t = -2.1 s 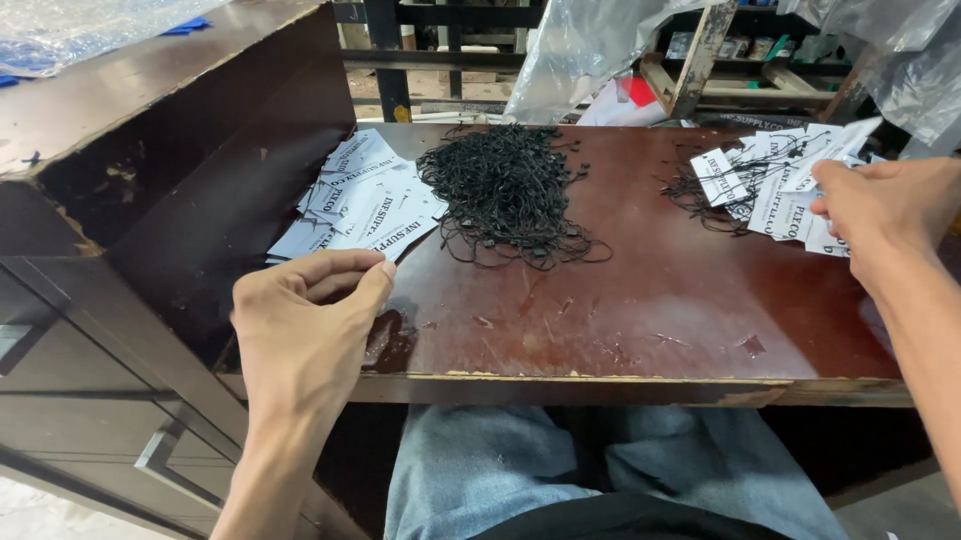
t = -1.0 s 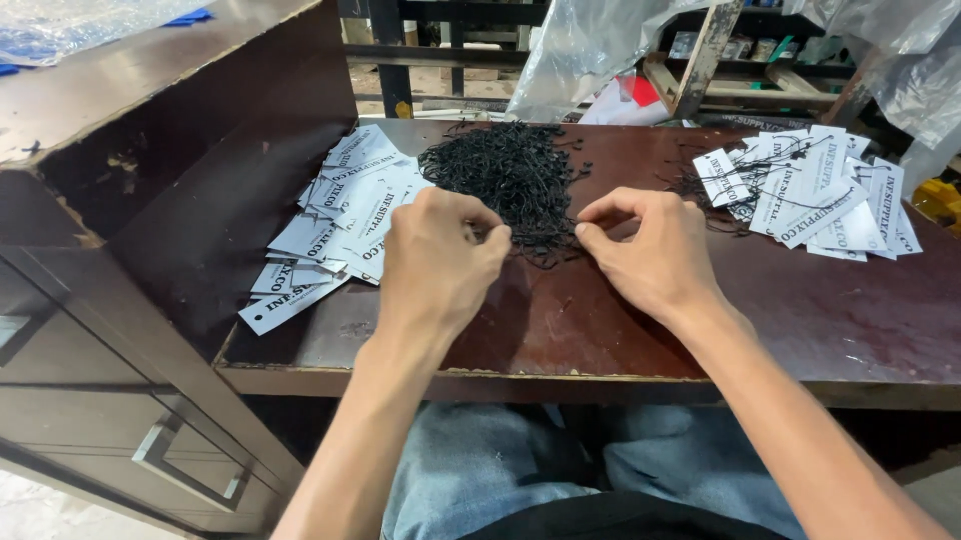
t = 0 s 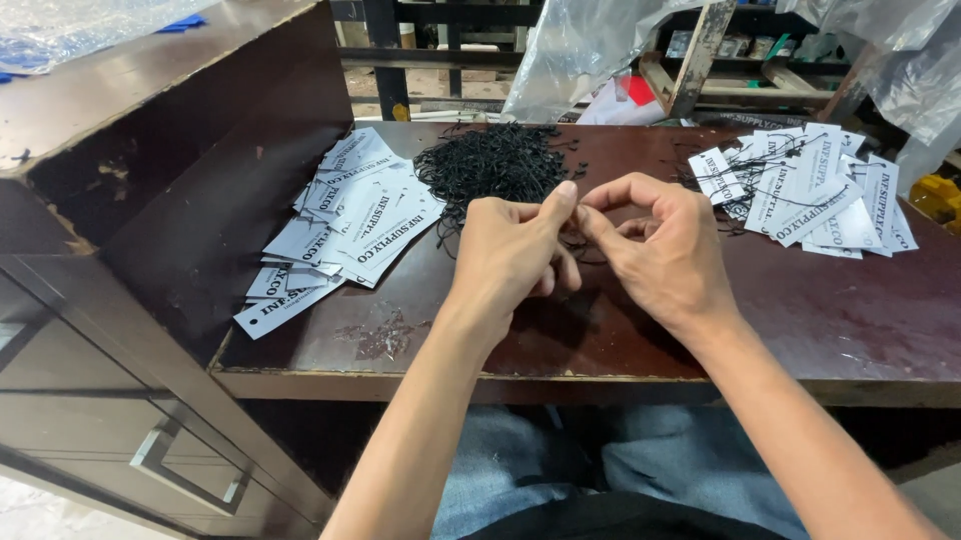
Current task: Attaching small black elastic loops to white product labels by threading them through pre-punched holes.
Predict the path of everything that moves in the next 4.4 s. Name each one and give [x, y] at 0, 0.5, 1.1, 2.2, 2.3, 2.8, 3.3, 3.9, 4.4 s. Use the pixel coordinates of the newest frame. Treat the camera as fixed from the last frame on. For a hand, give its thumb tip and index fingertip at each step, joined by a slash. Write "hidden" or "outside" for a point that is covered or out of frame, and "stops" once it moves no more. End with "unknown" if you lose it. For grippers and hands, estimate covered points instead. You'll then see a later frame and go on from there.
white printed product label: [386, 239] [386, 239] [386, 239] [386, 239] [386, 239] [386, 239] [386, 239] [408, 220] [413, 241]
thin black elastic loop: [575, 214] [564, 216] [568, 208] [515, 199] [529, 209] [575, 228] [568, 225] stops
left hand: [573, 198]/[592, 237] [559, 206]/[559, 219] [562, 192]/[558, 213] [442, 156]/[446, 169] [485, 186]/[492, 195] [581, 246]/[588, 242] [408, 219]/[401, 192] [387, 227]/[391, 191] [396, 217]/[411, 187]
right hand: [569, 216]/[577, 207] [567, 214]/[575, 217] [568, 221]/[575, 220] [573, 241]/[578, 243] [571, 232]/[570, 234] [577, 216]/[571, 217] [578, 223]/[576, 213] stops

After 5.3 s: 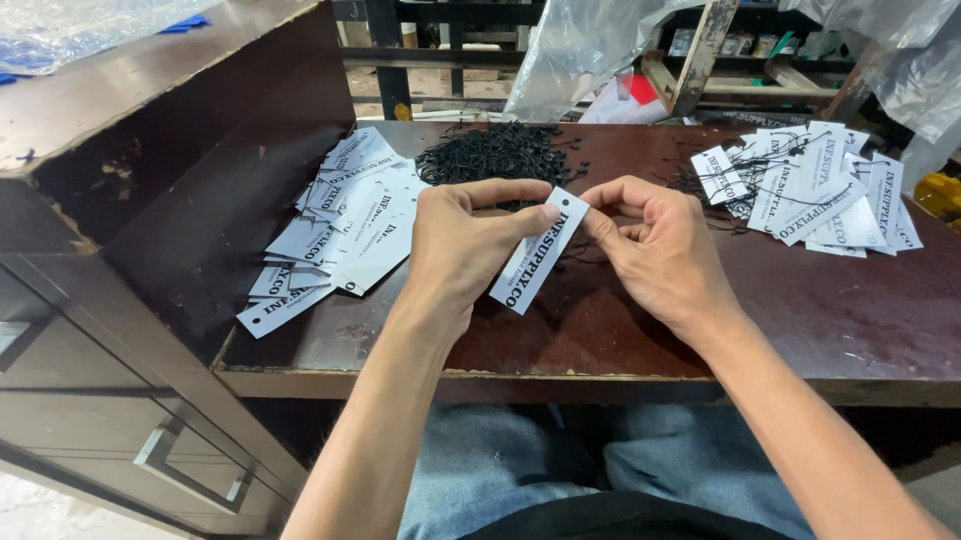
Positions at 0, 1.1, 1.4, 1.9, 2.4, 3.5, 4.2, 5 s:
white printed product label: [539, 251] [552, 260] [540, 249] [556, 224] [553, 215] [560, 203] [559, 204] [807, 153]
thin black elastic loop: [578, 206] [576, 206] [570, 200] [554, 170] [517, 160] [460, 172] [450, 188] [752, 168]
left hand: [544, 216]/[549, 189] [558, 220]/[560, 205] [565, 212]/[566, 196] [547, 187]/[553, 173] [477, 169]/[486, 157] [358, 209]/[358, 193] [344, 236]/[350, 219] [360, 224]/[358, 229]
right hand: [572, 210]/[567, 210] [569, 206]/[566, 209] [560, 207]/[565, 212] [553, 247]/[559, 256] [551, 238]/[557, 250] [564, 227]/[562, 240] [577, 224]/[573, 234] [807, 152]/[814, 167]

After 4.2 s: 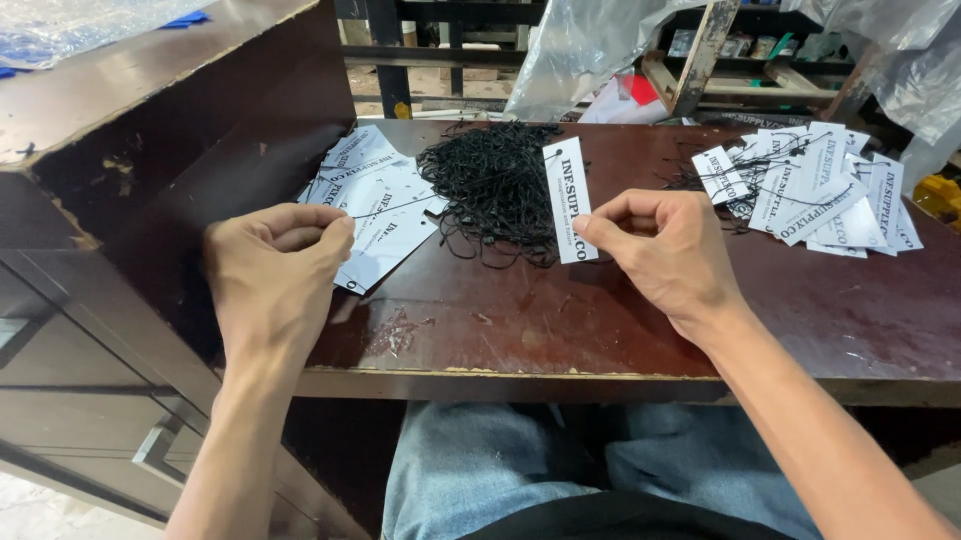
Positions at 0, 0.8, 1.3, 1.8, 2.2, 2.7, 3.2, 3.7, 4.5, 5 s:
white printed product label: [569, 199] [810, 153] [810, 162] stops
thin black elastic loop: [453, 186] [753, 168] hidden hidden hidden hidden hidden hidden hidden hidden
thin black elastic loop: hidden hidden hidden hidden hidden hidden hidden [531, 246] [530, 231] [525, 219]
left hand: [347, 234]/[353, 216] [363, 222]/[361, 227] [382, 215]/[381, 223] [476, 206]/[485, 205] [484, 214]/[491, 212] [488, 219]/[496, 218] [469, 216]/[474, 207] [449, 219]/[455, 211] [512, 225]/[522, 227] [516, 211]/[536, 243]
right hand: [580, 223]/[576, 232] [809, 152]/[815, 167] [727, 163]/[746, 184] [569, 217]/[565, 205] [549, 206]/[546, 200] [567, 206]/[561, 190] [581, 218]/[579, 201] [550, 246]/[536, 241] [538, 223]/[545, 215] [529, 218]/[544, 200]

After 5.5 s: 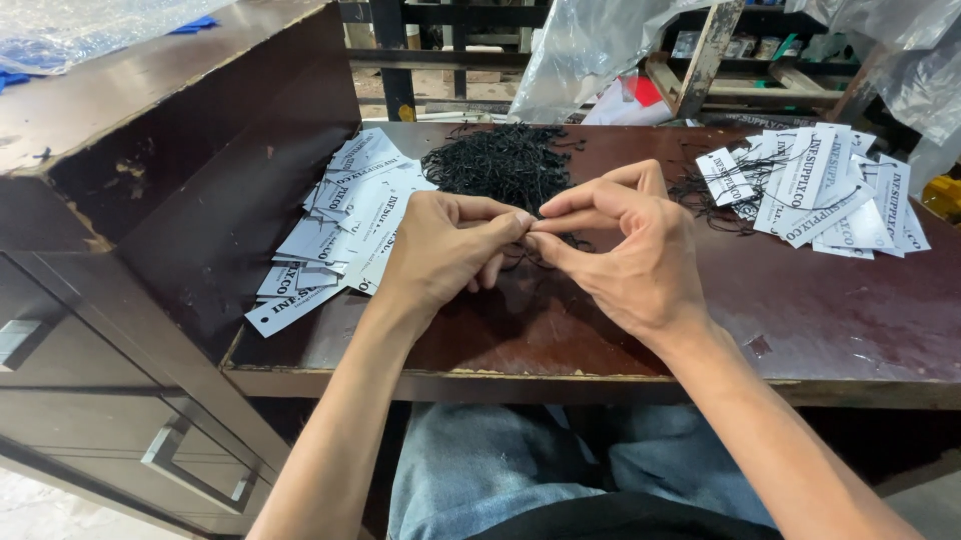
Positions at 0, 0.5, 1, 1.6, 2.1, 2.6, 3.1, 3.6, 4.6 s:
thin black elastic loop: [532, 224] [513, 222] [499, 202] [490, 195] [486, 189] [510, 199] [527, 204] [527, 214] [536, 227]
left hand: [525, 223]/[537, 229] [491, 206]/[501, 223] [449, 180]/[455, 183] [420, 170]/[425, 162] [402, 163]/[407, 157] [448, 170]/[443, 168] [478, 191]/[476, 185] [532, 224]/[536, 204] [409, 211]/[393, 181]
right hand: [533, 236]/[543, 218] [523, 244]/[539, 226] [543, 235]/[542, 219] [579, 227]/[582, 228] [592, 225]/[593, 232] [591, 230]/[588, 227] [589, 227]/[584, 220] [527, 242]/[532, 213] [540, 234]/[540, 232]

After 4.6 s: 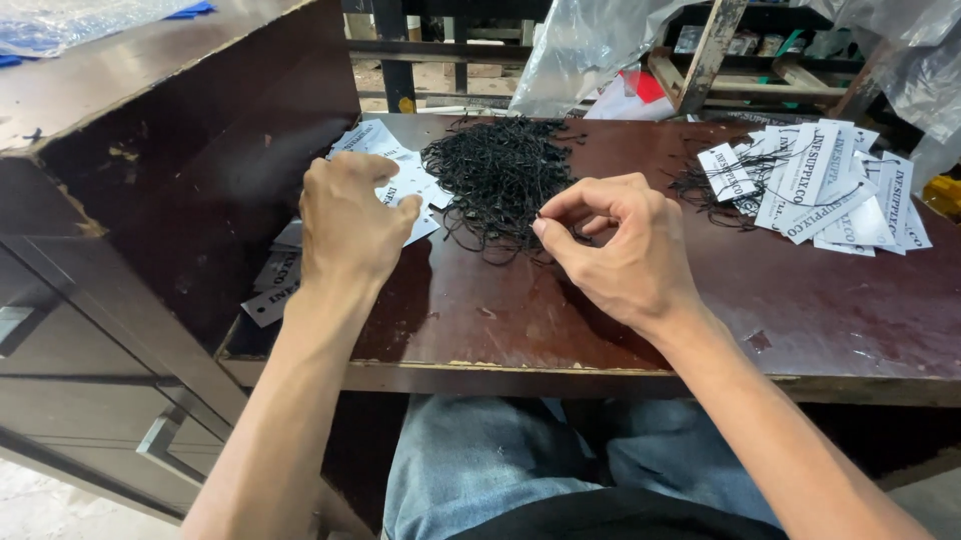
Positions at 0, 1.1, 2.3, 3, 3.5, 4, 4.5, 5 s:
white printed product label: [417, 219] [395, 227] [526, 227] [508, 270] [512, 268] [527, 270] [524, 254] [506, 224]
thin black elastic loop: [538, 219] [542, 219] [538, 231] [542, 222] [540, 219] [536, 217] [513, 208] [476, 180]
left hand: [409, 202]/[393, 172] [388, 234]/[385, 185] [512, 238]/[532, 208] [517, 227]/[535, 213] [521, 230]/[532, 216] [519, 222]/[523, 209] [500, 207]/[503, 189] [473, 184]/[474, 167]
right hand: [541, 226]/[541, 224] [540, 227]/[544, 226] [542, 242]/[542, 245] [539, 237]/[542, 242] [541, 228]/[541, 231] [536, 224]/[535, 226] [541, 226]/[536, 224] [530, 244]/[532, 254]

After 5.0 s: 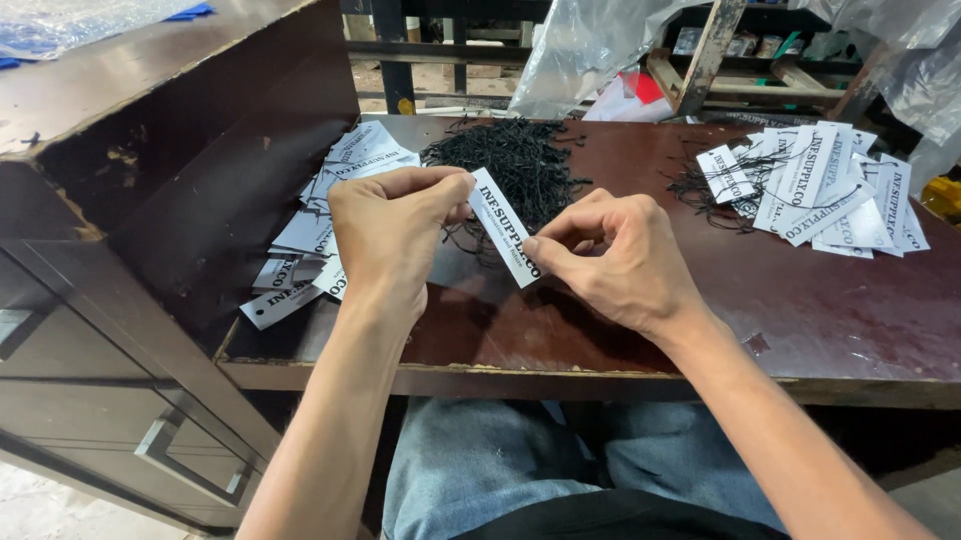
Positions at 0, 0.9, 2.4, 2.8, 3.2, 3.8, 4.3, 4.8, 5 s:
white printed product label: [505, 228] [531, 201] [580, 182] [773, 133] [832, 149] stops
thin black elastic loop: [475, 183] [462, 169] [487, 180] [720, 144] [780, 149] hidden hidden hidden hidden
left hand: [472, 187]/[473, 170] [406, 203]/[410, 181] [392, 225]/[394, 209] [408, 225]/[402, 226] [406, 222]/[400, 228] [506, 198]/[505, 185] [528, 219]/[523, 202] [520, 216]/[530, 205] [516, 213]/[531, 201]
right hand: [529, 247]/[531, 257] [554, 220]/[543, 226] [604, 198]/[598, 205] [787, 156]/[796, 140] [846, 162]/[851, 178] [619, 195]/[619, 189] [551, 221]/[557, 221] [560, 225]/[558, 226] [564, 226]/[562, 227]

